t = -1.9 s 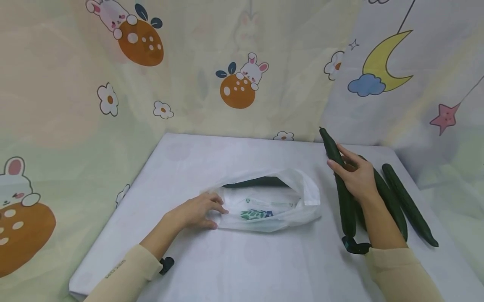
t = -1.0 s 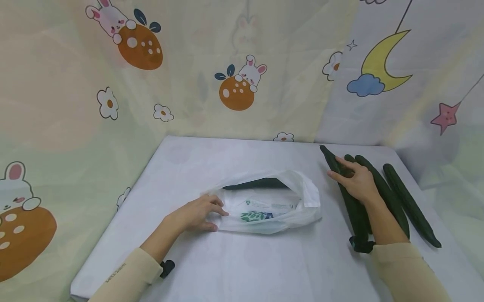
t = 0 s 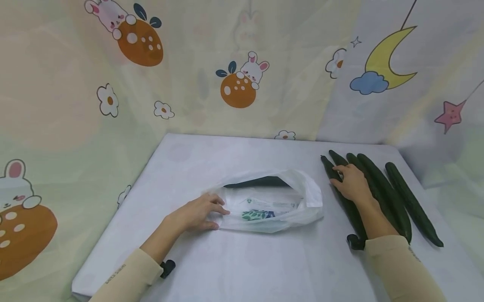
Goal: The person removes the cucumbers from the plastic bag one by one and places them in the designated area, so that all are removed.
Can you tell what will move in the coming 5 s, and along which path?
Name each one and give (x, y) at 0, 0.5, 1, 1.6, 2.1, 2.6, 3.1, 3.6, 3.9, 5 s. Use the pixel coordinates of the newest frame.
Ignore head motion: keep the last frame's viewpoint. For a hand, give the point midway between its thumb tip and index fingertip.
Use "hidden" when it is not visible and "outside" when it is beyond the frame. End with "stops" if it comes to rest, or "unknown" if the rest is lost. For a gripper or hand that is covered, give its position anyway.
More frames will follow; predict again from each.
right hand: (336, 175) (333, 174) (321, 167) (314, 165) (312, 156) (312, 151) (305, 151) (292, 152) (282, 154) (250, 172)

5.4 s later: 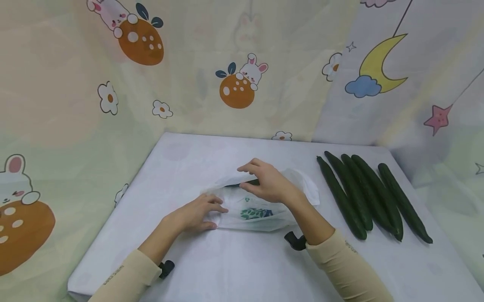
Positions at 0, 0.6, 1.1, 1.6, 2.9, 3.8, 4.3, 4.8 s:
long green cucumber: (250, 183) (250, 183) (236, 184) (246, 181) (257, 197) (254, 197) (253, 199) (245, 197)
right hand: (241, 180) (236, 195) (233, 192) (240, 185) (249, 192) (241, 196) (241, 200) (232, 193)

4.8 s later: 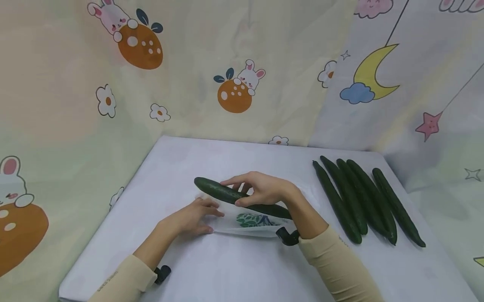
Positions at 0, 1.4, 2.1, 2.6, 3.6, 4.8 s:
long green cucumber: (242, 200) (251, 173) (281, 173) (297, 179) (312, 187) (320, 194)
right hand: (229, 196) (242, 159) (274, 155) (293, 159) (312, 165) (317, 175)

